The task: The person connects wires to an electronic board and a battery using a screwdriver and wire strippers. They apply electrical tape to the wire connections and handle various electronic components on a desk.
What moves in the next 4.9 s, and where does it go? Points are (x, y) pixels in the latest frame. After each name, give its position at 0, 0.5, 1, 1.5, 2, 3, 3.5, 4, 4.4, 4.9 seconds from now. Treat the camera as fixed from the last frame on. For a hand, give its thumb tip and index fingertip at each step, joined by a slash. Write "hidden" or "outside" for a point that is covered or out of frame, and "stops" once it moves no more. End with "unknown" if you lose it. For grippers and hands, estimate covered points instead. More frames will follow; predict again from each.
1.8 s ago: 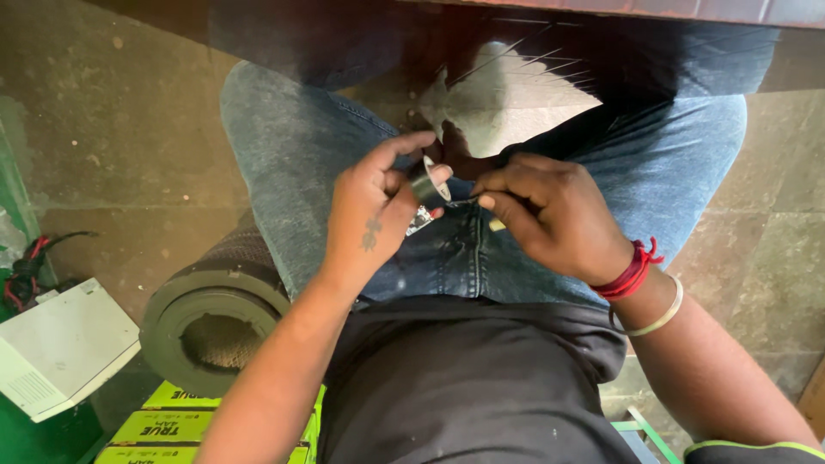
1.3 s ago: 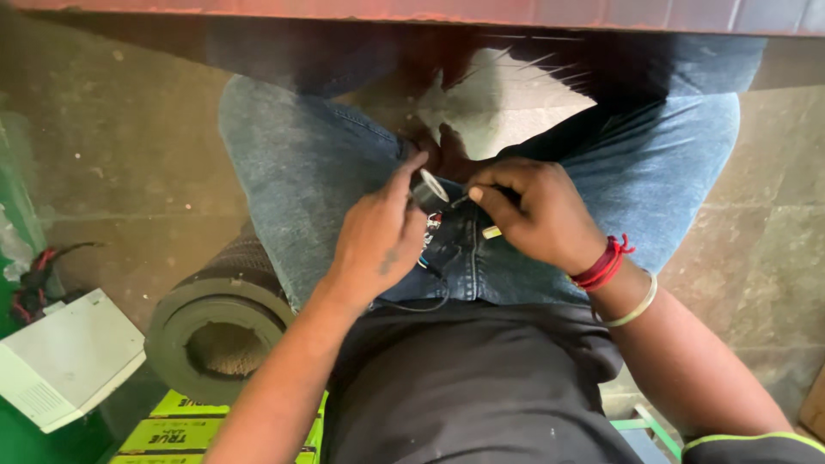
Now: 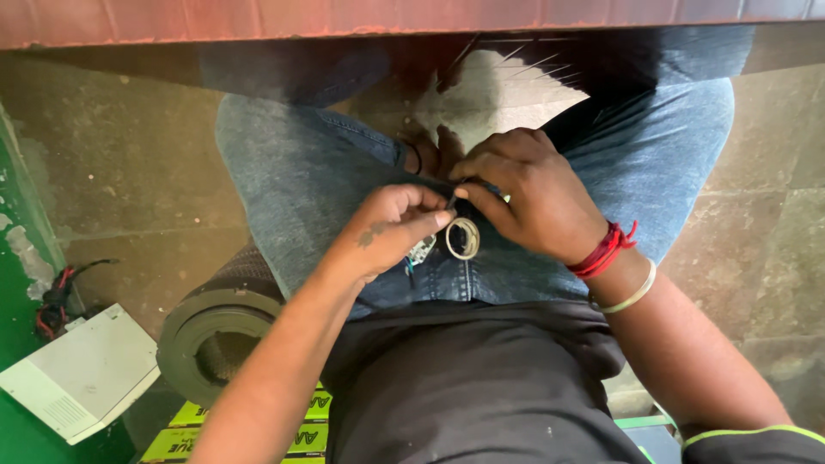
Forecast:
black electrical tape roll: (462, 238) (462, 222) (442, 201) (448, 202) (450, 224) (461, 225) (454, 221) (819, 217) outside outside
LED bulb with wired circuit board and plug: (421, 249) (418, 241) (424, 263) (431, 225) (423, 224) (427, 221) (418, 220) (406, 233) (387, 236) (374, 329)
left hand: (450, 216)/(452, 213) (434, 213)/(443, 204) (432, 238)/(450, 244) (432, 227)/(418, 209) (425, 221)/(421, 215) (440, 214)/(434, 211) (431, 207)/(428, 213) (409, 189)/(423, 197) (383, 187)/(405, 199) (390, 280)/(407, 301)
right hand: (461, 192)/(460, 172) (464, 261)/(473, 238) (453, 238)/(427, 193) (456, 229)/(463, 221) (461, 246)/(466, 214) (454, 244)/(456, 216) (432, 236)/(449, 223) unknown

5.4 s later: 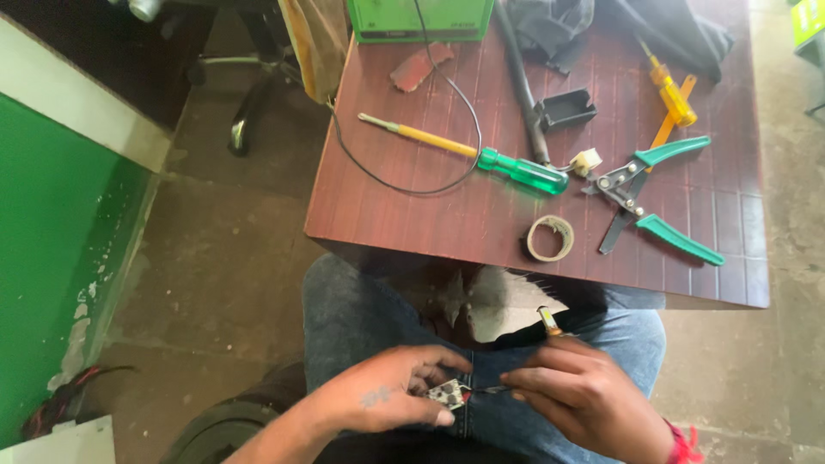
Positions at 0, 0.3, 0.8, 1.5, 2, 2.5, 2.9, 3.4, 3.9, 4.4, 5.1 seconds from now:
LED bulb with wired circuit board and plug: (447, 394) (491, 401) (630, 213) (595, 98) (595, 105) stops
left hand: (448, 418)/(468, 382) (446, 431)/(475, 390) (523, 227)/(546, 214) (511, 116)/(518, 107) (531, 127)/(527, 97) (583, 140)/(579, 104) (581, 129)/(588, 97) (583, 124)/(584, 98) (582, 111)/(588, 90) (576, 119)/(579, 95) (584, 132)/(575, 101)
right hand: (518, 398)/(507, 381) (595, 411)/(582, 389) (795, 232)/(761, 196) (687, 95)/(671, 88) (682, 104)/(670, 93) (680, 106)/(669, 94) (681, 117)/(671, 104) (682, 116)/(674, 103) (636, 110)/(630, 95) (634, 113)/(638, 105) (631, 121)/(640, 103)

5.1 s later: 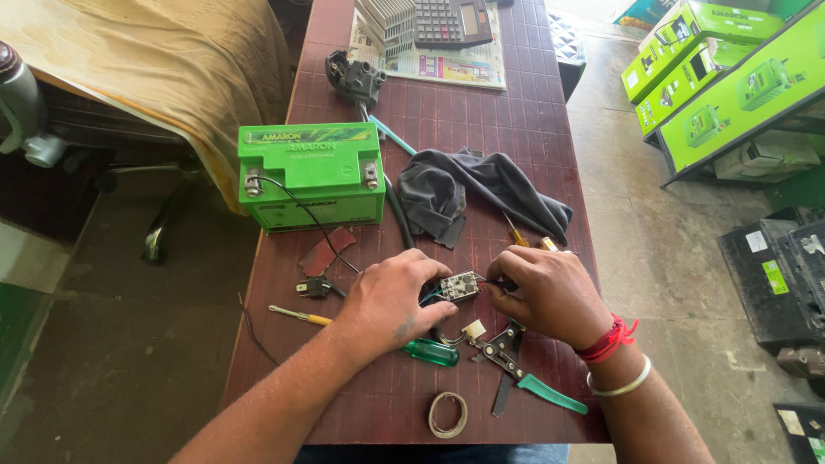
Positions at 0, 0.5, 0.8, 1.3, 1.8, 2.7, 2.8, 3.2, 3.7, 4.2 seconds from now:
LED bulb with wired circuit board and plug: (458, 285) (457, 284) (459, 277) (498, 264) (322, 267) (269, 282) (275, 275) (266, 278) (278, 288) (286, 278)
thin black wire: (348, 264) (348, 264) (348, 264) (348, 264) (348, 264) (374, 397) (387, 422) (473, 320) (419, 306) (352, 295)
left hand: (452, 312)/(445, 278) (430, 304)/(436, 271) (429, 284)/(426, 272) (269, 418)/(296, 346) outside (359, 83)/(366, 85) (379, 121)/(380, 112) (369, 197)/(378, 168) (369, 178)/(378, 164) (341, 190)/(347, 192)
right hand: (491, 293)/(496, 279) (490, 290)/(493, 279) (493, 283)/(498, 273) (542, 248)/(549, 232) (365, 276)/(371, 259) outside outside (473, 228)/(462, 225) (443, 214)/(450, 203) (393, 311)/(382, 293)

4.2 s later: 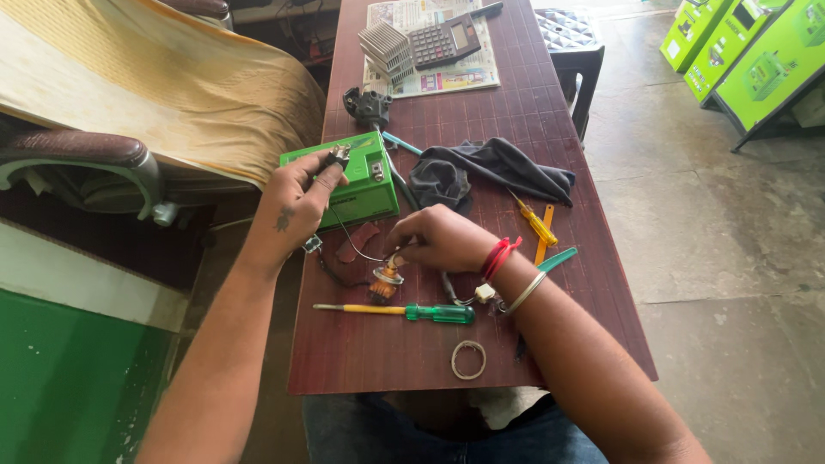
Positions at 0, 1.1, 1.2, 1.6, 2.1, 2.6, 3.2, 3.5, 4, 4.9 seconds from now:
LED bulb with wired circuit board and plug: (312, 244) (361, 235) (362, 232) (384, 239) (397, 272) (390, 277) (392, 261) (364, 271) (381, 237) (353, 201)
thin black wire: (367, 256) (417, 244) (420, 242) (424, 238) (418, 234) (412, 235) (409, 236) (401, 237) (406, 224) (399, 230)
left hand: (338, 171)/(347, 175) (339, 116)/(334, 116) (348, 122)/(337, 115) (362, 129)/(345, 117) (362, 148)/(403, 169) (400, 190)/(415, 176) (370, 168)/(382, 167) (355, 168)/(356, 170) (352, 149)/(340, 137) (372, 170)/(345, 138)
right hand: (400, 262)/(390, 251) (450, 158)/(444, 155) (451, 154)/(446, 147) (423, 173)/(414, 164) (427, 171)/(423, 167) (410, 185)/(411, 159) (419, 182)/(418, 174) (416, 189)/(416, 182) (398, 195)/(400, 183) (430, 166)/(434, 139)

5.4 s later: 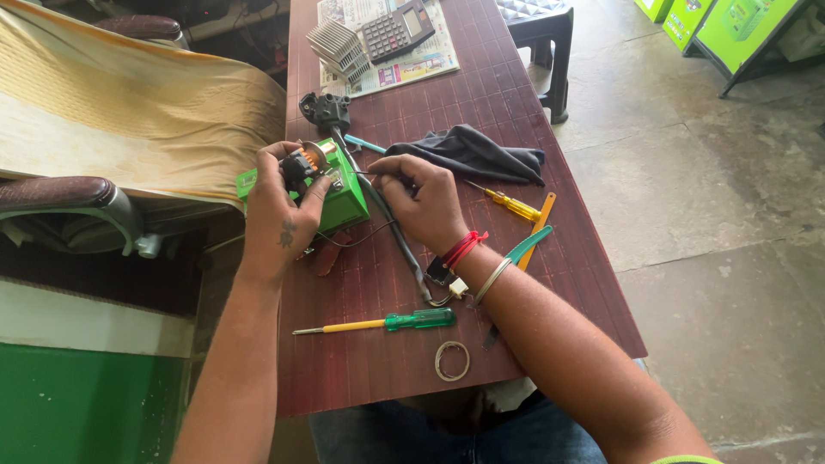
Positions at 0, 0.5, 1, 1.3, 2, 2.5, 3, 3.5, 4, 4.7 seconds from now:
LED bulb with wired circuit board and plug: (307, 245) (309, 250) (305, 257) (304, 258) (306, 256) (306, 253) (315, 200) (326, 194) stops
left hand: (327, 180)/(295, 150) (334, 179)/(299, 145) (336, 177)/(302, 147) (335, 179)/(299, 146) (338, 182)/(300, 147) (338, 180)/(303, 144) (341, 177)/(307, 140) (347, 173)/(316, 142) (345, 176)/(310, 141) (347, 180)/(312, 144)
right hand: (383, 175)/(371, 167) (366, 188)/(359, 175) (365, 187)/(360, 173) (365, 186)/(358, 173) (372, 178)/(354, 163) (376, 179)/(358, 163) (383, 182)/(366, 170) stops

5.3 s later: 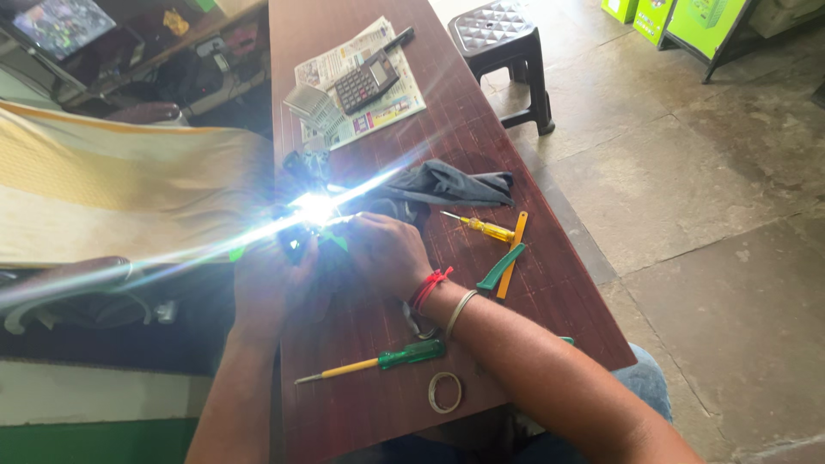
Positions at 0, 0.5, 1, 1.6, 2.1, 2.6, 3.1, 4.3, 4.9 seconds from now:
LED bulb with wired circuit board and plug: (299, 238) (284, 222) (286, 221) (262, 288) (263, 282) (282, 266) (329, 322) (366, 293) (375, 296)
thin black wire: (338, 283) (338, 283) (321, 288) (341, 316) (356, 305) (341, 312) (349, 306) (313, 318) (312, 322)
left hand: (314, 240)/(305, 228) (303, 232)/(267, 205) (298, 231)/(260, 217) (272, 284)/(236, 281) (279, 278)/(245, 277) (284, 266)/(280, 251) (272, 270)/(262, 253) (311, 253)/(325, 242) (314, 260)/(325, 251)
right hand: (339, 235)/(334, 227) (341, 231)/(327, 223) (319, 238)/(302, 227) (288, 262)/(293, 254) (295, 257)/(306, 250) (295, 263)/(294, 251) (315, 247)/(310, 234) (315, 244)/(314, 238) (311, 257)/(312, 245)

